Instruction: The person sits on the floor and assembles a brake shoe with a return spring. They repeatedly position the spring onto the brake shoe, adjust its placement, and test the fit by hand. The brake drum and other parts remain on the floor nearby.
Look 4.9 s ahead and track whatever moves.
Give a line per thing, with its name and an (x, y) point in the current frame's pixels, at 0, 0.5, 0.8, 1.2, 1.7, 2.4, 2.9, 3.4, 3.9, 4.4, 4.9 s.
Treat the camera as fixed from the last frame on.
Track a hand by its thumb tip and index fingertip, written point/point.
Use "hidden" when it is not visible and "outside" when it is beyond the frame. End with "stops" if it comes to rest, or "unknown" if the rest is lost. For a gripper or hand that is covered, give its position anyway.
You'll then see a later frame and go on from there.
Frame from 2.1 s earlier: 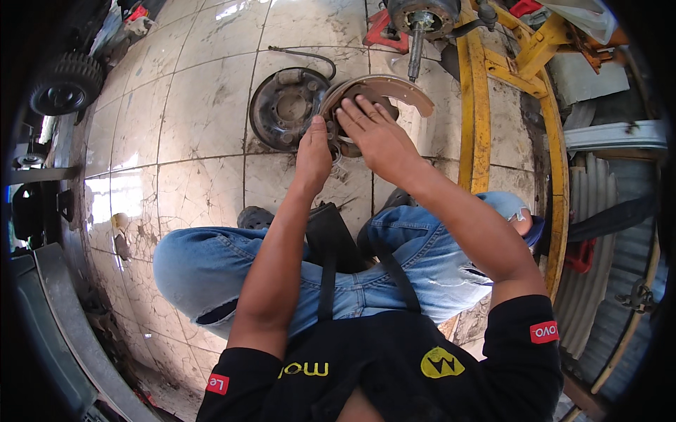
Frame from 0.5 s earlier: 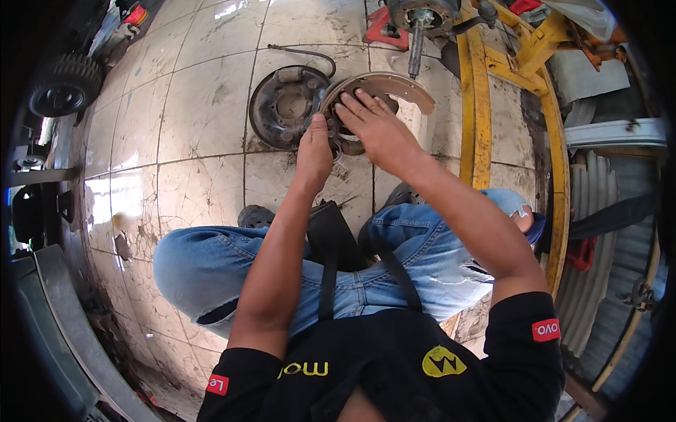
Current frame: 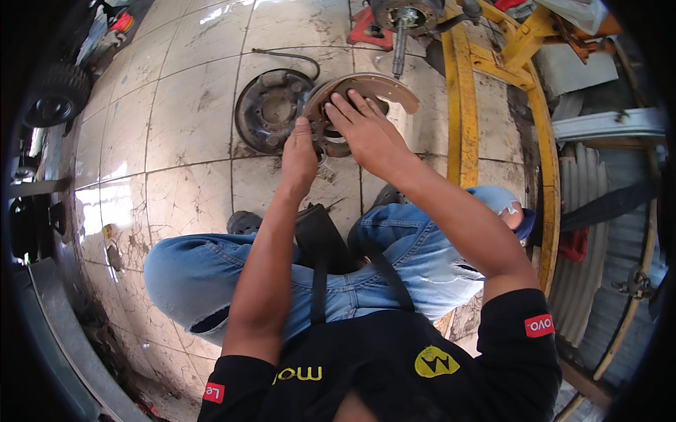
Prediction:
piece of brown sandpaper: (348, 101) (354, 98) (359, 94) (366, 92) (360, 91) (346, 99) (342, 101) (344, 101) (375, 93) (353, 96) (379, 85)
right hand: (352, 127)/(337, 101) (357, 124)/(347, 95) (359, 121)/(348, 92) (362, 119)/(350, 93) (357, 124)/(340, 98) (352, 129)/(334, 102) (351, 132)/(330, 106) (351, 129)/(332, 102) (375, 115)/(363, 86) (359, 121)/(348, 95) (387, 107)/(378, 80)

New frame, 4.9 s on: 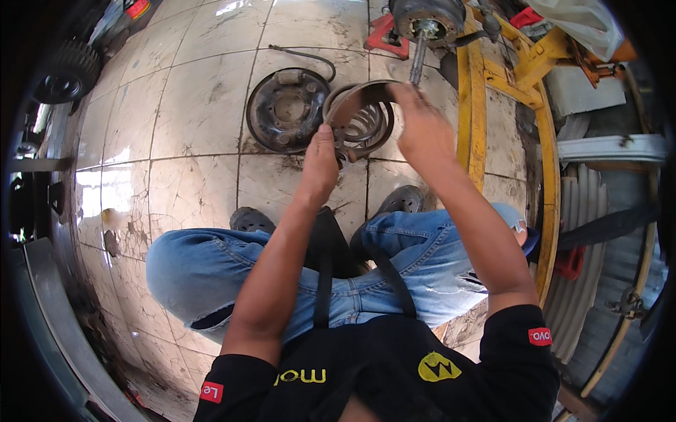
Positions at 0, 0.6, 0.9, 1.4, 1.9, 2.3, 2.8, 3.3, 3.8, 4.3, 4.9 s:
piece of brown sandpaper: (397, 94) (393, 95) (384, 101) (395, 97) (378, 102) (379, 101) (392, 97) (383, 99) (376, 101) (364, 110) (408, 93)
left hand: (324, 124)/(347, 130) (334, 135)/(356, 141) (332, 132)/(357, 137) (331, 130)/(356, 137) (328, 128)/(355, 134) (326, 128)/(353, 134) stops
right hand: (404, 117)/(397, 89) (397, 123)/(381, 92) (388, 129)/(370, 98) (386, 128)/(373, 97) (381, 130)/(364, 100) (383, 129)/(370, 98) (385, 125)/(374, 95) (379, 131)/(363, 101) (383, 131)/(367, 100) (371, 137)/(356, 109) (422, 120)/(409, 82)

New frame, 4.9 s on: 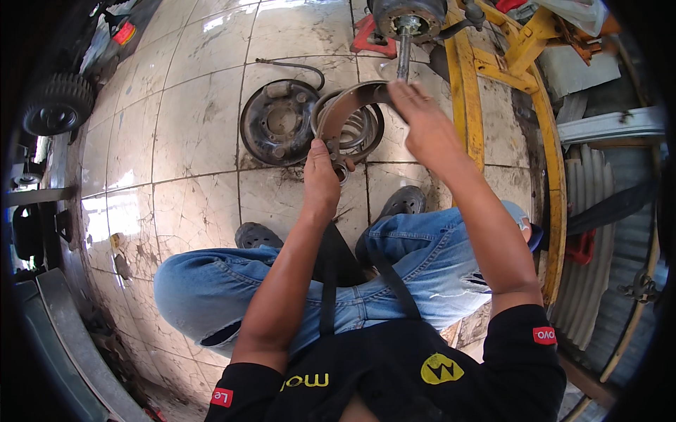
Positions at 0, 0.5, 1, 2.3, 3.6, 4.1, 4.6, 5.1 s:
piece of brown sandpaper: (396, 95) (381, 86) (403, 74) (336, 105) (318, 105) (330, 100) (332, 96) (336, 92)
left hand: (315, 140)/(341, 145) (316, 140)/(341, 143) (311, 131)/(339, 138) (309, 135)/(329, 132) (304, 136)/(324, 135) stops
right hand: (414, 121)/(395, 84) (392, 110)/(374, 75) (401, 103)/(383, 64) (362, 126)/(330, 105) (344, 134)/(312, 110) (348, 130)/(325, 102) (341, 131)/(320, 105) (340, 134)/(317, 104)

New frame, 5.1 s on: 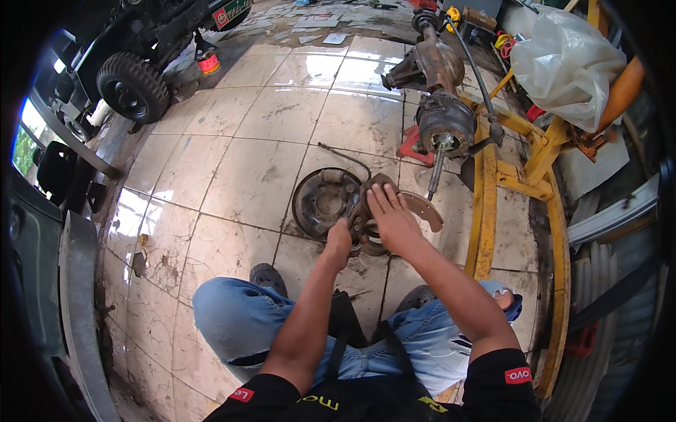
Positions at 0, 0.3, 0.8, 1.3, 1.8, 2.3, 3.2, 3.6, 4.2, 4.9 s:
curved brown brake shoe: (384, 196) (385, 199) (387, 196) (388, 198) (385, 205) (382, 210) (387, 203) stops
piece of brown sandpaper: (379, 190) (375, 192) (379, 188) (378, 190) (372, 203) (365, 206) (369, 197) (374, 195) (366, 199) (379, 191)
left hand: (345, 220)/(360, 222) (346, 220)/(360, 222) (347, 220)/(359, 223) (345, 221)/(360, 224) (341, 226)/(356, 231) stops

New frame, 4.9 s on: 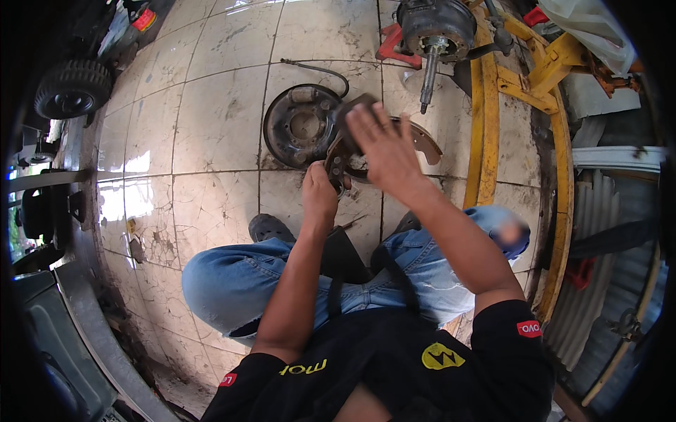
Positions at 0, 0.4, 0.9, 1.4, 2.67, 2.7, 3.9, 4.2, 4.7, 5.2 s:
piece of brown sandpaper: (359, 114) (369, 116) (370, 113) (347, 121) (372, 108) (369, 111) (350, 121) (347, 126) (371, 115) (363, 118)
right hand: (372, 154)/(350, 117) (374, 155)/(356, 115) (375, 151)/(365, 114) (370, 160)/(348, 121) (383, 142)/(367, 105) (377, 148)/(359, 112) (371, 156)/(351, 120) (366, 156)/(351, 122) (375, 150)/(363, 114) (380, 142)/(367, 110)

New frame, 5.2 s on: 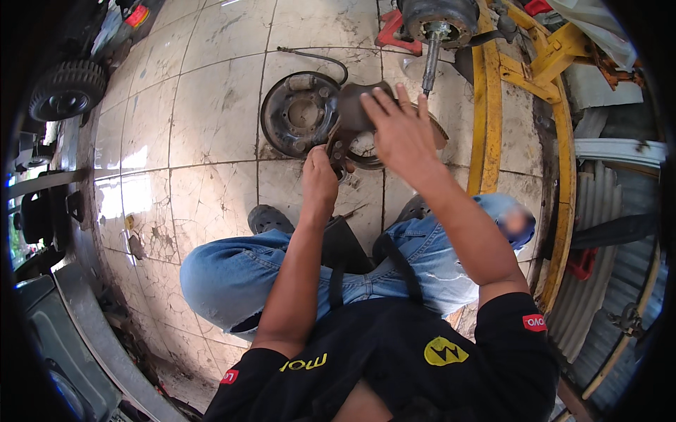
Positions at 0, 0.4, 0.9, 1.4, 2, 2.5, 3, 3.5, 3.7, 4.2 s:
curved brown brake shoe: (375, 110) (374, 109) (377, 107) (374, 108) (380, 117) (374, 114) (355, 115) (336, 126) (354, 176) (356, 182)
piece of brown sandpaper: (364, 104) (380, 101) (385, 97) (365, 100) (422, 83) (392, 100) (382, 120) (373, 111) (382, 107) (396, 109)
left hand: (318, 148)/(342, 147) (319, 148)/(343, 148) (320, 147)/(343, 148) (318, 148)/(339, 148) (320, 138)/(339, 141) (282, 90)/(307, 113) (327, 103)/(331, 95) (329, 115)/(337, 117) (364, 152)/(355, 150) (371, 169)/(360, 158)
right hand: (382, 129)/(369, 97) (390, 128)/(378, 101) (362, 131)/(358, 105) (364, 131)/(352, 108) (429, 90)/(429, 90) (389, 105)/(377, 102) (372, 121)/(365, 112) (381, 108)/(375, 102) (386, 101)/(376, 105) (384, 110)/(377, 107)

